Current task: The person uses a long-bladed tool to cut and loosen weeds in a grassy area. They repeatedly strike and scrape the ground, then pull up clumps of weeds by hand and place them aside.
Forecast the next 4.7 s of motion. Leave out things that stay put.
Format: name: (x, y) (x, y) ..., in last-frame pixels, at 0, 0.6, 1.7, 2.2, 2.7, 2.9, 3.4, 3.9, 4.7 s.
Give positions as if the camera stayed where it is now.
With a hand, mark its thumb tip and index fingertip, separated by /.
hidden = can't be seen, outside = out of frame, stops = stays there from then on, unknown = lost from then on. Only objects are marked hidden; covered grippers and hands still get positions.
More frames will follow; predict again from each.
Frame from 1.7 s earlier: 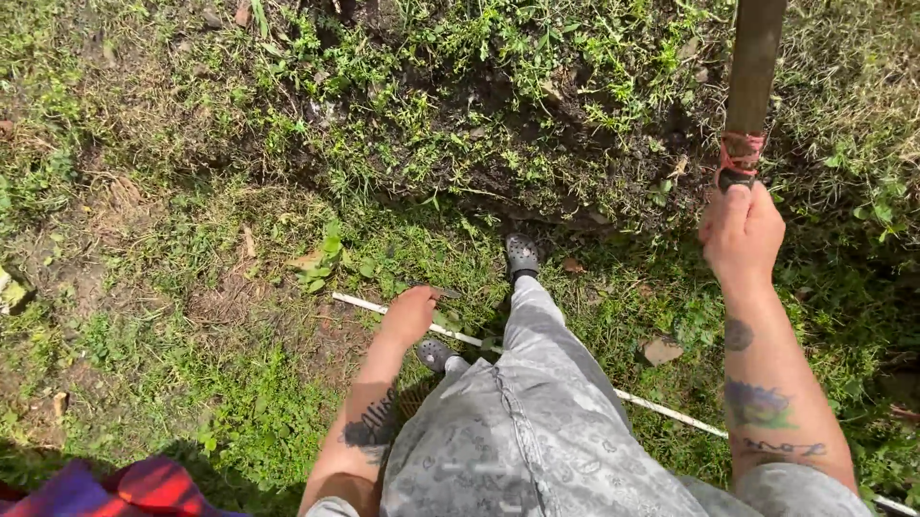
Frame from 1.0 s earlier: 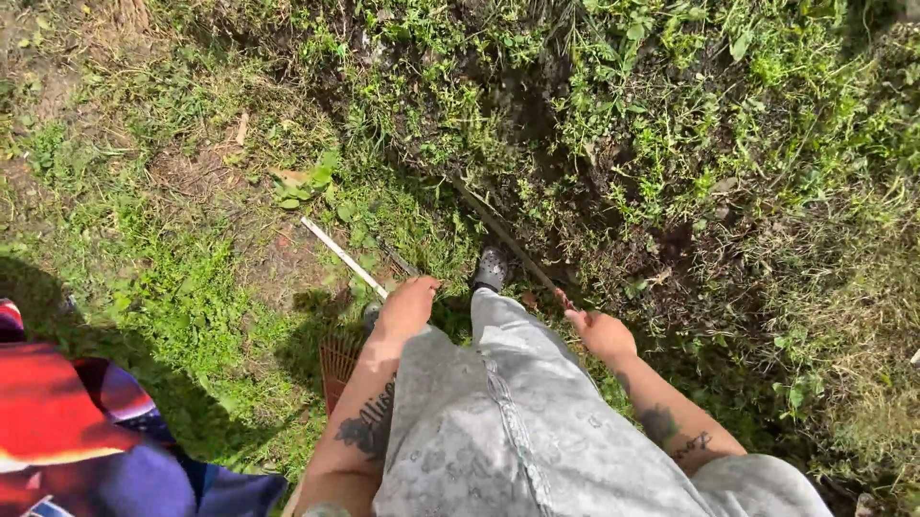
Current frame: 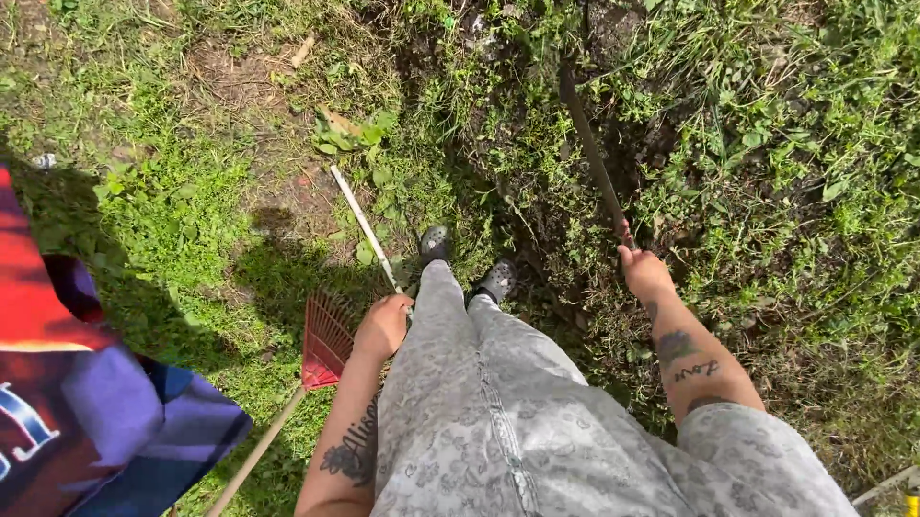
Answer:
machete with red-wrapped handle: (595, 158) (574, 115) (565, 140) (635, 223) (583, 204) (586, 225) (513, 393) (438, 504) (394, 487)
left hand: (406, 309)/(410, 304) (423, 294)/(429, 288) (422, 305)/(427, 300) (465, 347)/(468, 343) (541, 298)/(538, 291) (541, 320)/(540, 313) (523, 471)/(523, 475) outside outside
right hand: (622, 245)/(634, 261) (628, 234)/(651, 250) (621, 250)/(641, 242) (650, 283)/(669, 284) (652, 238)/(667, 252) (627, 240)/(636, 254) (547, 396)/(547, 396) (459, 505)/(452, 494) (423, 487)/(422, 479)

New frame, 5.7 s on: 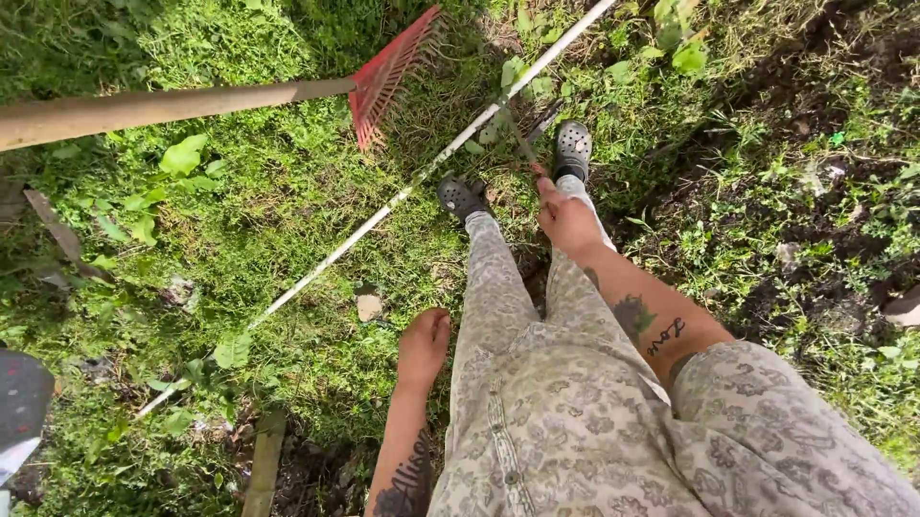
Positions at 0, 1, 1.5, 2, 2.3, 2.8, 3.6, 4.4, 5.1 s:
machete with red-wrapped handle: (523, 144) (604, 133) (583, 174) (586, 185) (602, 185) (656, 202) (702, 188) (660, 327) hidden
left hand: (446, 322)/(444, 314) (467, 324)/(467, 316) (461, 318)/(460, 312) (470, 315)/(469, 309) (467, 316)/(466, 308) (494, 293)/(492, 284) (525, 273)/(524, 268) (464, 288)/(436, 252) (215, 305)/(159, 270)
right hand: (541, 212)/(542, 203) (598, 171)/(600, 170) (567, 207)/(583, 186) (575, 217)/(583, 199) (612, 234)/(615, 222) (682, 243)/(684, 242) (701, 220)/(699, 222) (570, 276)/(590, 237) (246, 285)/(213, 216)

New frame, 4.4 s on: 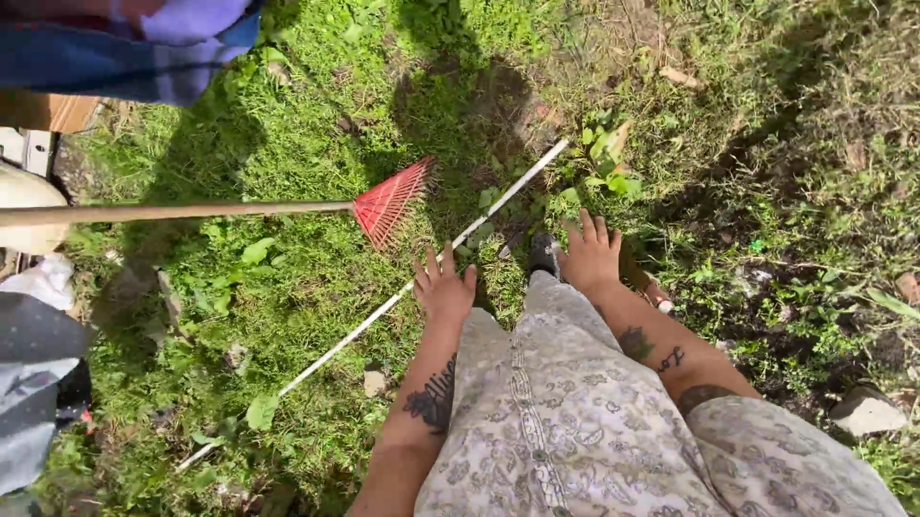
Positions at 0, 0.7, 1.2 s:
left hand: (474, 267)/(447, 242) (279, 272)/(232, 245) (170, 270)/(125, 246)
right hand: (558, 250)/(568, 216) (318, 237)/(303, 173) (193, 221)/(166, 146)

